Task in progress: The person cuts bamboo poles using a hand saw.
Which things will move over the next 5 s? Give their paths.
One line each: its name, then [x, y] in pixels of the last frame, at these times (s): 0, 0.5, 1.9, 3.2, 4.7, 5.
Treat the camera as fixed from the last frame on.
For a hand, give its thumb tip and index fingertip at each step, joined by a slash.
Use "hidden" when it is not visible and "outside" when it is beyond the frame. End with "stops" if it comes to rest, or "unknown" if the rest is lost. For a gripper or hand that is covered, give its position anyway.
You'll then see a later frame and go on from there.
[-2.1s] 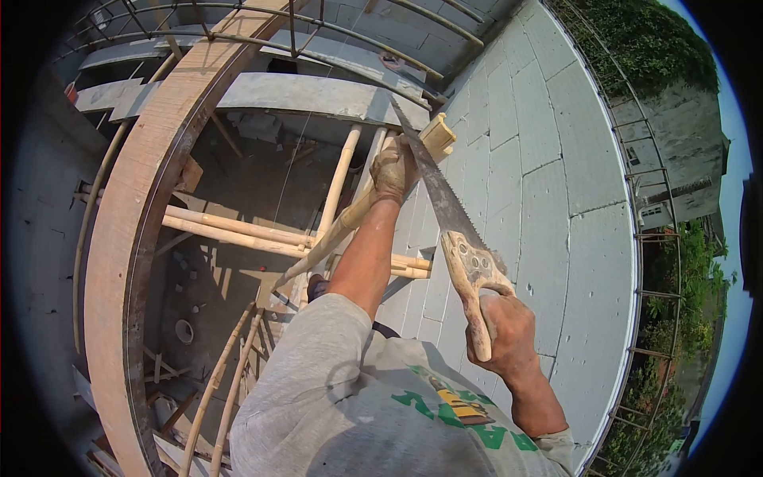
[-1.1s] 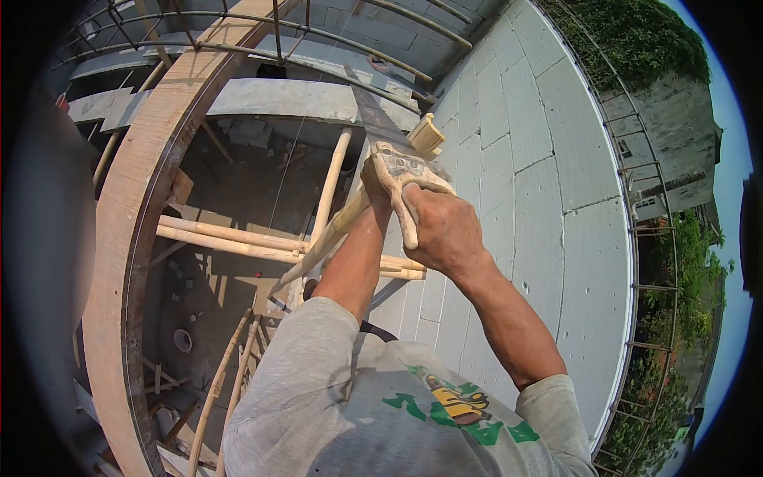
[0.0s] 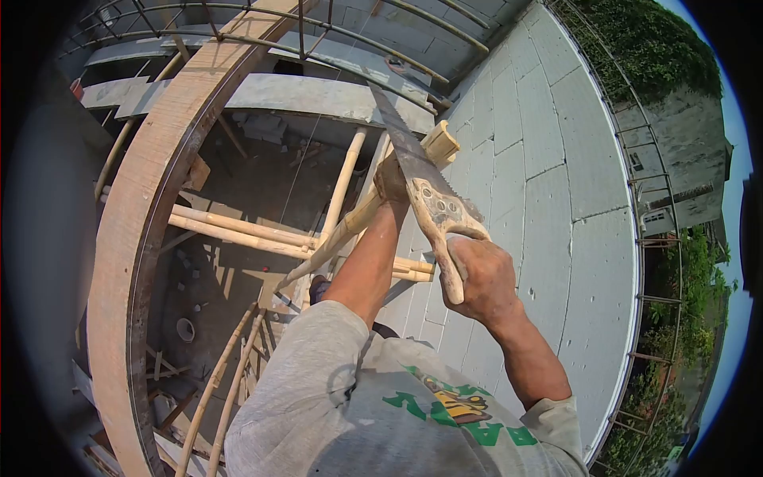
hand saw with wooden handle: [423, 179] [415, 158] [459, 201] [450, 180] [434, 157] [426, 142]
bamboo pole with notched end: [359, 215] [358, 217] [362, 214] [366, 197] stops
left hand: [408, 149]/[410, 158] [415, 156]/[410, 158] [420, 161]/[413, 155] [419, 134]/[415, 141] [423, 142]/[416, 142] [424, 146]/[416, 144]
right hand: [444, 260]/[456, 262] [429, 228]/[441, 230] [478, 284]/[486, 283] [465, 264]/[474, 264] [451, 229]/[460, 227] [443, 213]/[451, 211]

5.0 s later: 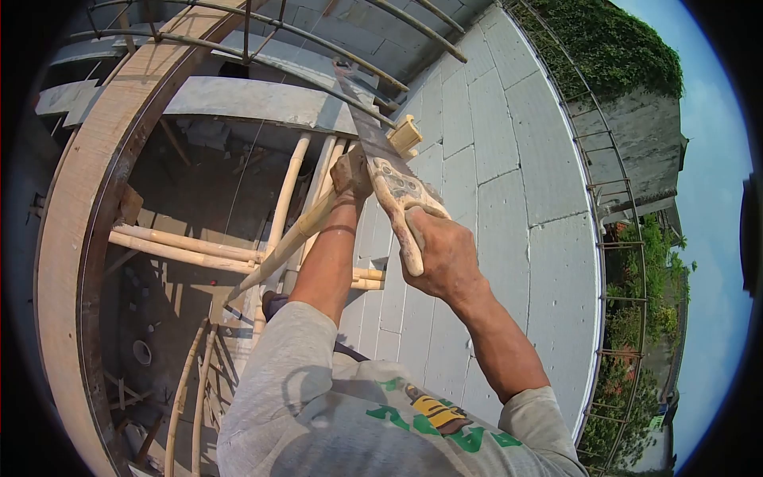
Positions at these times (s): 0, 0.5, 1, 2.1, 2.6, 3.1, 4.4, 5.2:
hand saw with wooden handle: [384, 160] [397, 178] [409, 194] [368, 149] [380, 164] [377, 157] [384, 170] [371, 150]
right hand: [403, 239]/[413, 237] [422, 263]/[426, 253] [426, 275]/[434, 261] [401, 227]/[402, 213] [405, 248]/[406, 229] [402, 238]/[406, 221] [401, 256]/[406, 244] [395, 233]/[400, 223]

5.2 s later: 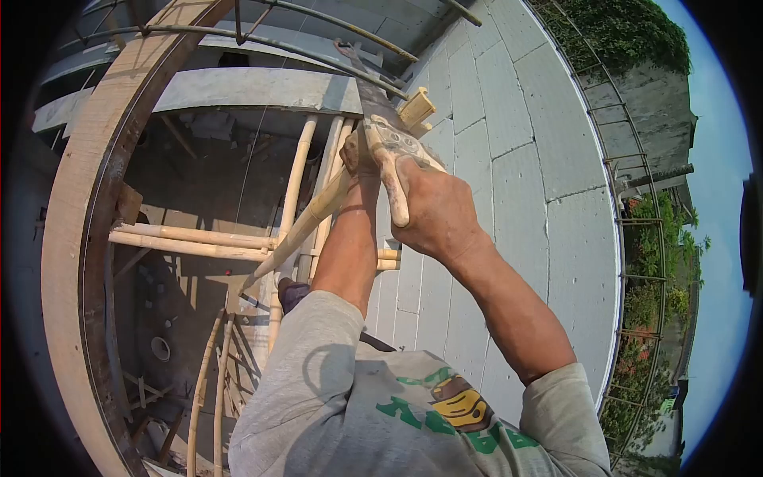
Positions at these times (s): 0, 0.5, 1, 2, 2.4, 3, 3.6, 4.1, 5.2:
hand saw with wooden handle: [381, 124] [381, 120] [397, 127] [389, 137] [383, 140] [385, 154] [434, 219] [440, 207] [403, 169]
bamboo pole with notched end: [322, 205] [324, 198] [344, 194] [313, 207] [310, 204] [310, 204] [312, 201] [314, 202] [318, 197]
left hand: [381, 119]/[377, 129] [391, 133]/[379, 132] [398, 166]/[387, 142] [373, 153]/[351, 138] stops
right hand: [412, 211]/[417, 200] [398, 197]/[404, 186] [401, 201]/[410, 188] [419, 226]/[429, 216] [421, 228]/[429, 227] [409, 235]/[421, 234] [453, 288]/[463, 293] [446, 274]/[459, 279] [439, 253]/[447, 258]

